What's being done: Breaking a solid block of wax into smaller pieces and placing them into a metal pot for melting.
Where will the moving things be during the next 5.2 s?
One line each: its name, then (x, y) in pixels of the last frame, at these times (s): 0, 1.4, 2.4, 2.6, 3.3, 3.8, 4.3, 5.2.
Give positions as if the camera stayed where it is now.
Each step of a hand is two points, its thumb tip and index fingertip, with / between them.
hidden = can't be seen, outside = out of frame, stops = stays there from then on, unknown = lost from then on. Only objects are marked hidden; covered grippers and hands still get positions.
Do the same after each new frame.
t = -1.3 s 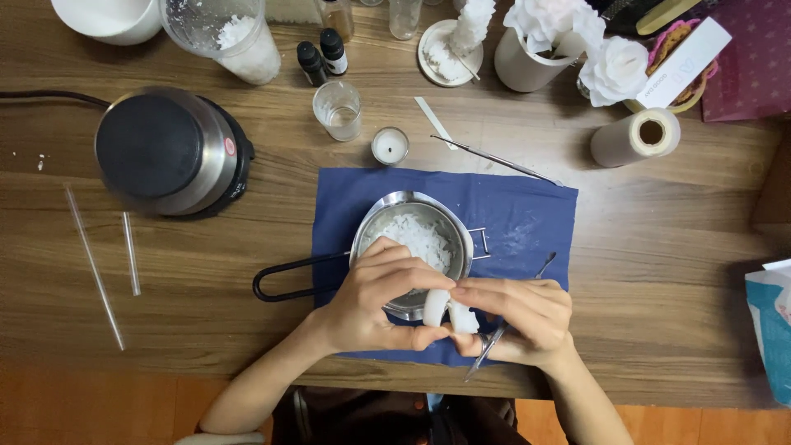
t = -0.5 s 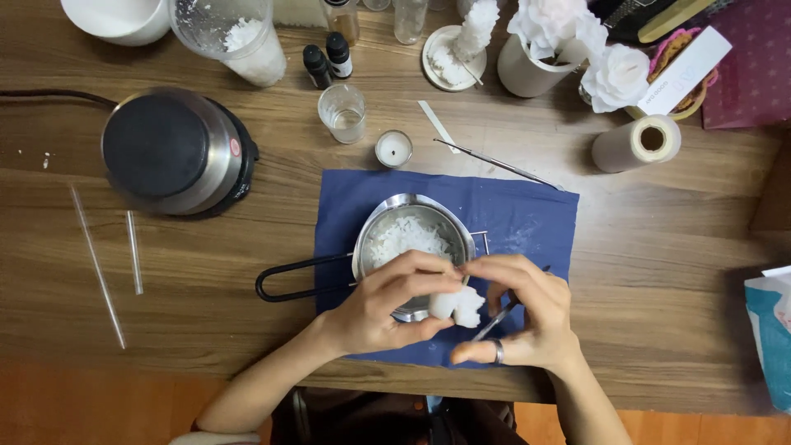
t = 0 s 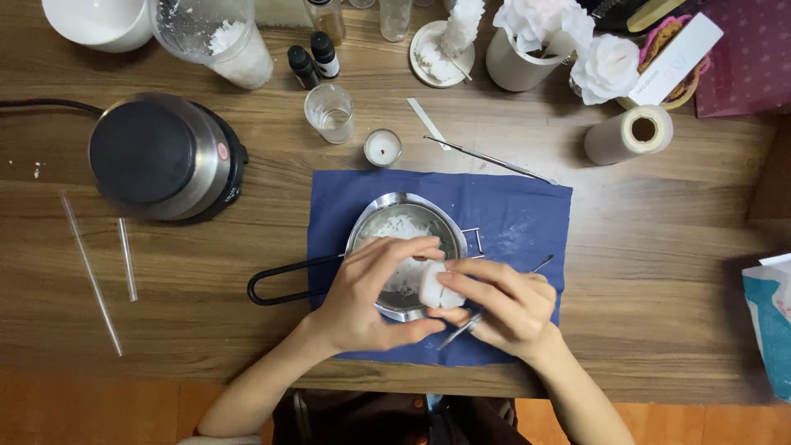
round white wax piece with wick: (430, 286) (388, 265) (413, 300) (416, 295) (423, 302) (423, 300) (427, 309) (425, 314)
jagged white wax chunk: (451, 288) (412, 261) (436, 298) (436, 296) (445, 307) (449, 302) (451, 317) (454, 326)
thin metal carving tool: (492, 305) (508, 332) (477, 306) (480, 304) (498, 305) (496, 304) (491, 312) (494, 323)
left hand: (446, 324)/(438, 242) (417, 276)/(398, 244) (440, 332)/(430, 273) (447, 322)/(430, 271) (445, 321)/(434, 287) (444, 318)/(435, 280) (443, 336)/(436, 298) (433, 340)/(442, 306)
right hand: (438, 300)/(438, 275) (469, 320)/(472, 316) (429, 313)/(432, 272) (430, 309)/(432, 275) (442, 315)/(442, 291) (437, 314)/(443, 286) (439, 331)/(452, 299) (436, 334)/(451, 308)

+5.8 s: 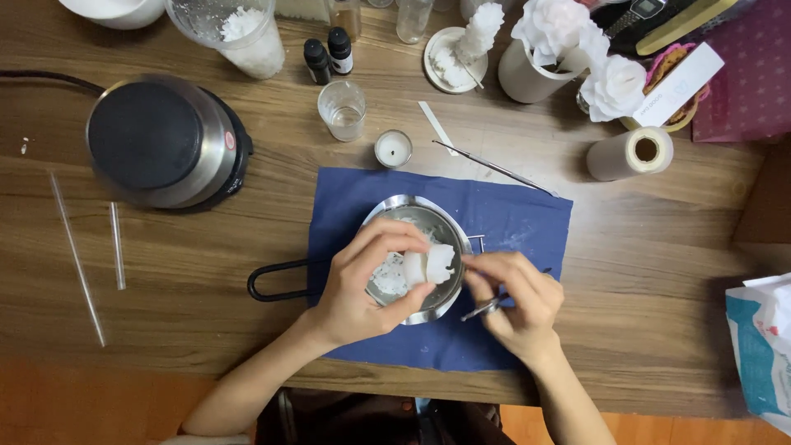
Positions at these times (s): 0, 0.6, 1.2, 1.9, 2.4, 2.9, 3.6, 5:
round white wax piece with wick: (414, 268) (442, 296) (436, 299) (434, 310) (432, 311) (428, 308) (420, 309) (322, 205)
jagged white wax chunk: (440, 263) (465, 298) (458, 305) (458, 320) (461, 321) (461, 320) (488, 303) (442, 283)
thin metal carving tool: (504, 298) (499, 307) (497, 316) (498, 332) (500, 333) (501, 328) (523, 319) (488, 299)
left hand: (432, 281)/(429, 247) (450, 310)/(462, 275) (448, 324)/(455, 279) (441, 333)/(459, 289) (438, 333)/(456, 294) (434, 330)/(452, 296) (433, 332)/(456, 297) (317, 201)/(315, 205)
right hand: (464, 267)/(465, 262) (441, 316)/(458, 271) (447, 323)/(456, 284) (438, 334)/(458, 301) (441, 336)/(455, 302) (443, 336)/(453, 301) (469, 327)/(471, 273) (433, 294)/(441, 265)

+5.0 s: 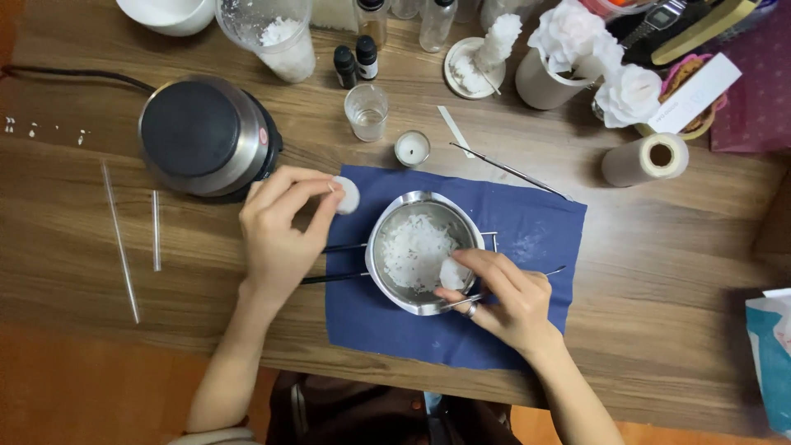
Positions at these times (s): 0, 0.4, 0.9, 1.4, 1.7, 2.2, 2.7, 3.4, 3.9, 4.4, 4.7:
round white wax piece with wick: (345, 195) (359, 212) stops
jagged white wax chunk: (455, 274) (461, 269) (469, 269) (434, 249) (427, 244) (425, 257) (435, 247) (428, 249) (430, 263) (426, 268) (424, 270)
thin metal carving tool: (498, 290) (502, 301) (515, 280) (494, 278) (497, 282) (508, 277) (510, 276) (503, 275) (493, 286) (491, 288) (489, 297)
left hand: (341, 191)/(339, 195) (352, 207)/(352, 211) (468, 298)/(473, 246) (432, 248)/(438, 234) (426, 250)/(437, 229) (445, 263)/(459, 245) (439, 265)/(452, 219) (435, 253)/(457, 226) (451, 287)/(455, 247) (452, 290)/(450, 256) (455, 306)/(447, 262)
right hand: (445, 285)/(454, 256) (455, 286)/(451, 255) (489, 263)/(459, 253) (454, 276)/(460, 237) (458, 273)/(459, 271) (466, 274)/(464, 270) (469, 265)/(467, 262) (471, 268)/(469, 263) (467, 285)/(457, 275) (464, 289)/(456, 282) (462, 302)/(448, 294)

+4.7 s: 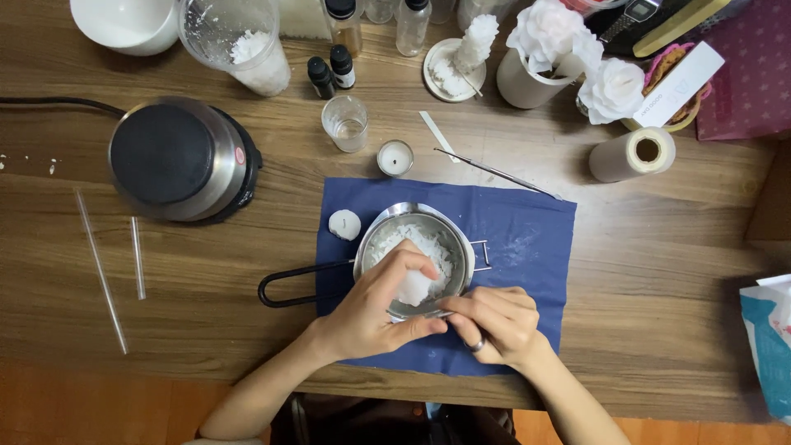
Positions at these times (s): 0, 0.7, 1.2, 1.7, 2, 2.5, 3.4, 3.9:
jagged white wax chunk: (413, 287) (416, 282) (418, 291) (416, 299) (415, 304) (418, 319) stops
left hand: (447, 322)/(436, 277) (430, 290)/(448, 266) (449, 318)/(453, 270) (449, 323)/(430, 284) (454, 335)/(431, 288) (459, 343)/(435, 302) (454, 347)/(436, 312) (455, 332)/(437, 310)
right hand: (455, 316)/(440, 307) (453, 302)/(441, 291) (458, 308)/(445, 296) (455, 315)/(442, 290) (455, 323)/(439, 297) (454, 344)/(439, 312) (457, 344)/(438, 315) (468, 320)/(447, 305)

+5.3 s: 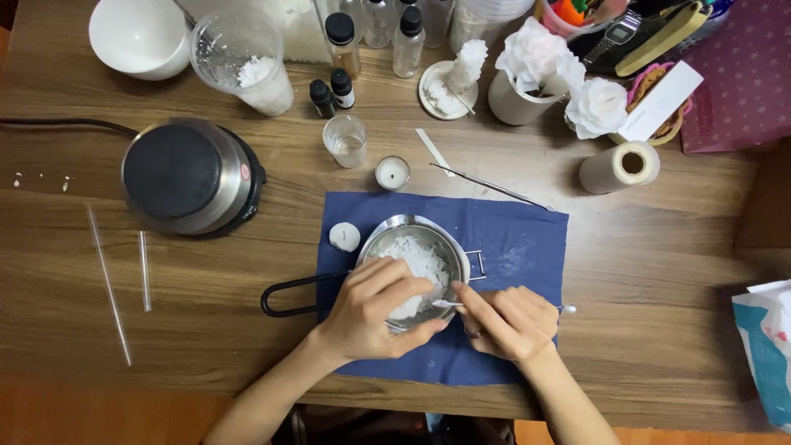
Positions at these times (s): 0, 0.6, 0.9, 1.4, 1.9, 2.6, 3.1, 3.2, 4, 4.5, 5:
jagged white wax chunk: (405, 305) (392, 297) (398, 302) (415, 293) (419, 292) (413, 292) (428, 276) (431, 278) (419, 281) (424, 282) (418, 274)
left hand: (447, 319)/(431, 296) (424, 282)/(423, 285) (430, 303)/(434, 289) (427, 305)/(426, 272) (437, 297)/(435, 275) (416, 288)/(436, 285) (419, 294)/(442, 247) (419, 295)/(443, 248) (427, 300)/(439, 265) (436, 296)/(430, 240) (431, 295)/(415, 232)

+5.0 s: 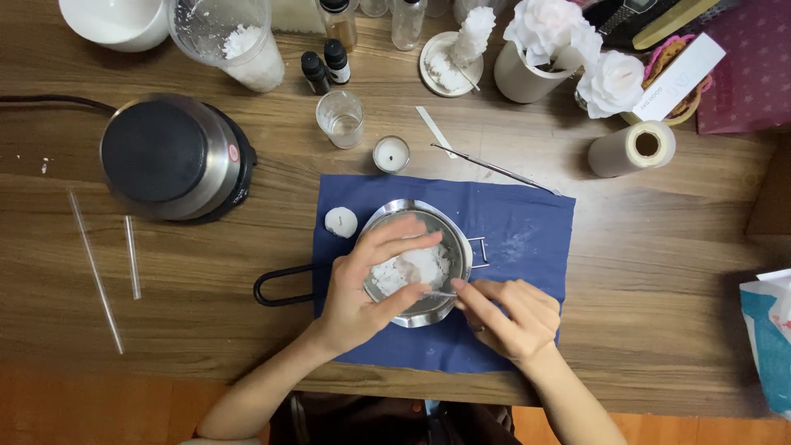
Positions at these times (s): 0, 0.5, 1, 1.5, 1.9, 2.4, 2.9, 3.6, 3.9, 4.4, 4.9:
jagged white wax chunk: (419, 266) (415, 271) (412, 265) (423, 273) (426, 272) (410, 286) (405, 291) (404, 309) (405, 310) (405, 317) (406, 293)
thin metal carving tool: (494, 299) (503, 293) (500, 291) (502, 293) (501, 295) (486, 301) (477, 306) (478, 310) (480, 310) (483, 311) (476, 308)
left hand: (432, 288)/(416, 221) (434, 287)/(439, 254) (425, 281)/(421, 240) (438, 289)/(433, 250) (422, 285)/(440, 242) (441, 307)/(442, 269) (440, 317)/(426, 289) (439, 326)/(425, 304) (439, 329)/(424, 309) (439, 324)/(422, 316) (441, 316)/(426, 287)
right hand: (470, 297)/(457, 284) (468, 281)/(466, 277) (466, 282)/(461, 277) (474, 286)/(467, 279) (475, 289)/(469, 281) (465, 299)/(451, 290) (451, 313)/(441, 290) (456, 319)/(438, 303) (458, 320)/(440, 304) (457, 317)/(441, 302) (457, 314)/(440, 294)

